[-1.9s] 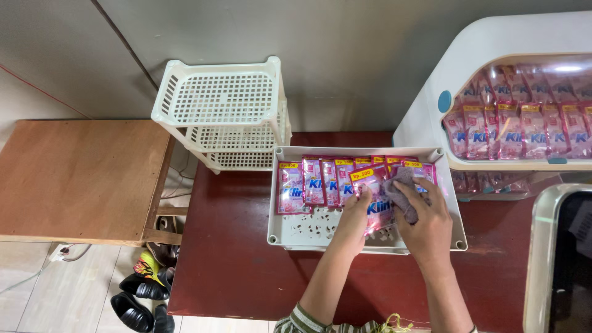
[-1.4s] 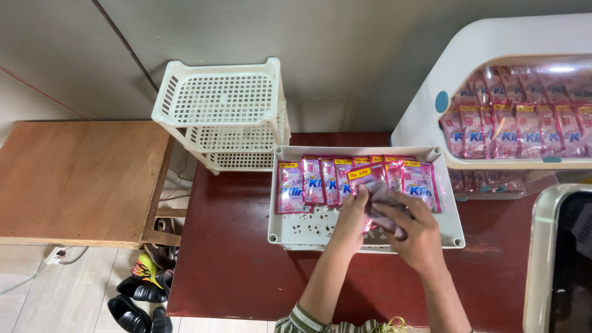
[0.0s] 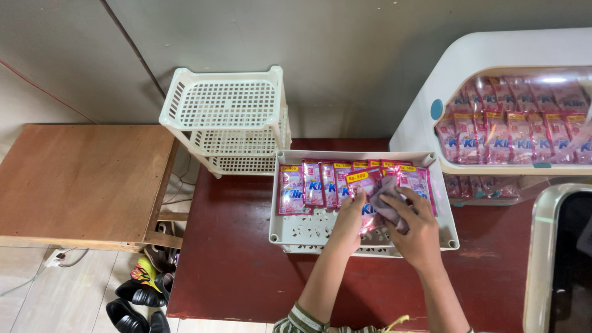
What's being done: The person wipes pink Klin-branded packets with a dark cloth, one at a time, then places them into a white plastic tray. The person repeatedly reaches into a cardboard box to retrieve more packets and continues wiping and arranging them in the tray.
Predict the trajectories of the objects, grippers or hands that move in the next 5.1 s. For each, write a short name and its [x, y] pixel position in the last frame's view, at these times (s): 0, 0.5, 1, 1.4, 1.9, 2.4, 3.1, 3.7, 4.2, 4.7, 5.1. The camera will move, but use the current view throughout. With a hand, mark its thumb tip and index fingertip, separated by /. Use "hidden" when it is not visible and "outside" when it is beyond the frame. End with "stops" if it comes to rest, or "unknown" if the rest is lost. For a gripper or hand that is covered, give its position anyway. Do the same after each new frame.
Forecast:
dark gray-purple cloth: [388, 201] [380, 213] [389, 202] [393, 201] [382, 209] [378, 218] [379, 216] [400, 200] [392, 208] [384, 215] [400, 196]
bunch of pink Klin packets: [369, 198] [368, 195] [368, 198] [370, 199] [367, 198] [367, 197] [369, 196] [380, 204] [378, 201] [375, 197] [387, 197]
left hand: [359, 190]/[364, 196] [359, 189]/[369, 197] [360, 189]/[369, 195] [361, 190]/[361, 196] [359, 190]/[369, 198] [358, 191]/[368, 199] [361, 192]/[371, 200] [372, 195]/[386, 199] [372, 195]/[387, 201] [366, 193]/[379, 198] [360, 202]/[383, 183]
right hand: [386, 224]/[386, 198] [383, 234]/[374, 209] [391, 223]/[388, 196] [392, 221]/[391, 195] [386, 232]/[381, 208] [382, 240]/[372, 216] [381, 241]/[370, 217] [397, 218]/[398, 190] [389, 230]/[387, 204] [385, 237]/[377, 213] [374, 226]/[398, 186]

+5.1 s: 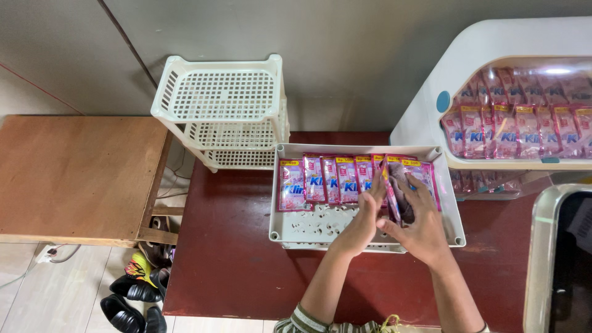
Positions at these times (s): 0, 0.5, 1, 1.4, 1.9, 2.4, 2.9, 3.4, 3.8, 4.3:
dark gray-purple cloth: [403, 191] [398, 190] [392, 188] [391, 197] [401, 193] [397, 198] [387, 201] [406, 190] [397, 198] [408, 195]
bunch of pink Klin packets: [390, 192] [405, 186] [389, 177] [386, 180] [384, 186] stops
left hand: [363, 199]/[385, 178] [396, 200]/[395, 183] [382, 189]/[390, 178] [374, 191]/[382, 183] [371, 192]/[380, 187] [370, 191]/[384, 193] [366, 189]/[379, 185] [371, 185]/[383, 184] stops
right hand: [377, 223]/[402, 181] [402, 203]/[403, 192] [389, 211]/[391, 194] [387, 216]/[393, 194] [397, 205]/[407, 186] [391, 211]/[412, 185] [383, 211]/[393, 188] [397, 196]/[415, 174] [394, 207]/[402, 182] [403, 200]/[414, 177]

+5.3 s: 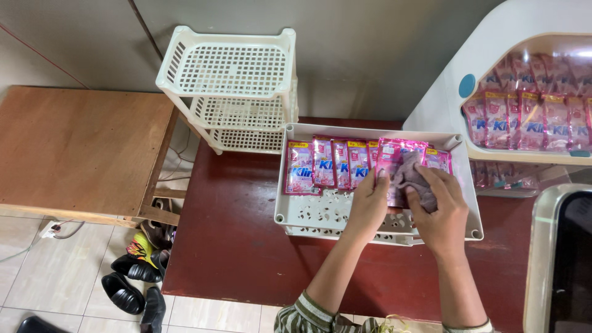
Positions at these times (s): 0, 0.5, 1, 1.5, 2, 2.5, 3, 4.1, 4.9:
dark gray-purple cloth: [414, 180] [402, 189] [405, 185] [422, 177] [427, 179] hidden hidden [357, 172] [339, 177]
bunch of pink Klin packets: [399, 171] [397, 168] [397, 169] [400, 171] [404, 168] [426, 177] [322, 178] [318, 189] [315, 190]
left hand: [385, 170]/[398, 168] [382, 173]/[395, 170] [382, 172]/[395, 169] [387, 174]/[398, 170] [397, 175]/[401, 171] [423, 221]/[419, 187] [305, 169]/[297, 137] [304, 201]/[301, 168] [309, 187]/[305, 174]
right hand: [411, 189]/[421, 167] [401, 202]/[405, 179] [405, 196]/[412, 174] [416, 182]/[428, 160] [429, 185]/[419, 172] [430, 177]/[427, 173] [326, 177]/[345, 155] [338, 168]/[354, 174] [324, 207]/[331, 193]

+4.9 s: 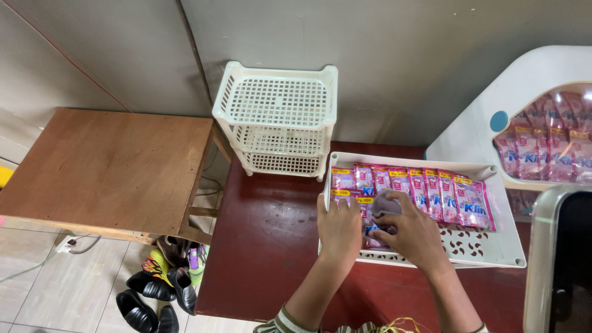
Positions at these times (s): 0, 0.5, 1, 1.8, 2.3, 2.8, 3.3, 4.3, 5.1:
dark gray-purple cloth: [387, 207] [387, 211] [387, 207] [390, 207] [474, 202] [466, 202] [412, 197] [392, 203] [530, 263]
left hand: [355, 216]/[351, 202] [373, 196]/[347, 175] [366, 189]/[347, 171] [355, 190]/[345, 166] [401, 226]/[401, 194] [408, 224]/[399, 191] [369, 222]/[371, 189] [357, 222]/[355, 200] [485, 271]/[521, 235]
right hand: [372, 236]/[378, 222] [374, 235]/[378, 225] [374, 234]/[378, 224] [374, 229]/[379, 223] [439, 225]/[456, 200] [438, 223]/[450, 201] [401, 220]/[399, 201] [393, 223]/[379, 210] [536, 280]/[554, 243]

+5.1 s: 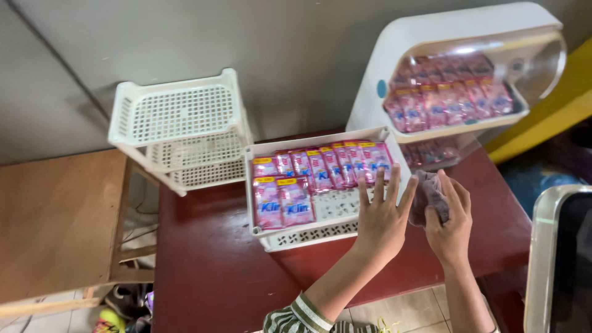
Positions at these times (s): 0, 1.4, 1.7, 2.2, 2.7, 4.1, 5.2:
dark gray-purple cloth: [428, 197] outside outside outside outside [491, 219] [358, 159]
bunch of pink Klin packets: hidden hidden hidden outside outside [468, 211] [346, 167]
left hand: [400, 215]/[414, 175] outside outside outside outside [466, 210]/[477, 211] [333, 155]/[348, 156]
right hand: [436, 209]/[439, 175] outside outside outside outside [485, 224]/[496, 210] [350, 169]/[356, 151]

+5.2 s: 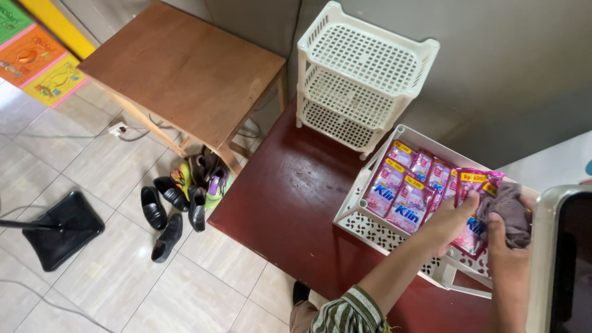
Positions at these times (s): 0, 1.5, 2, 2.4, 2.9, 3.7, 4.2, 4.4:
dark gray-purple cloth: [507, 213] [488, 212] [486, 212] [491, 221] [493, 220] [510, 231] [508, 239] [511, 237]
bunch of pink Klin packets: [475, 209] [467, 207] [471, 209] [475, 212] [459, 219] [474, 225] [469, 225] [468, 227]
left hand: [475, 190]/[484, 201] [474, 194]/[484, 206] [476, 195]/[485, 205] [472, 193]/[485, 209] [458, 201]/[470, 211] [477, 216]/[482, 222] [474, 217]/[475, 223] [476, 219]/[475, 222]
right hand: [488, 215]/[513, 204] [484, 221]/[502, 205] [483, 220]/[496, 210] [478, 226]/[496, 218] [482, 225]/[501, 209] [497, 236]/[518, 219] [495, 239]/[516, 226] [498, 242]/[523, 229]

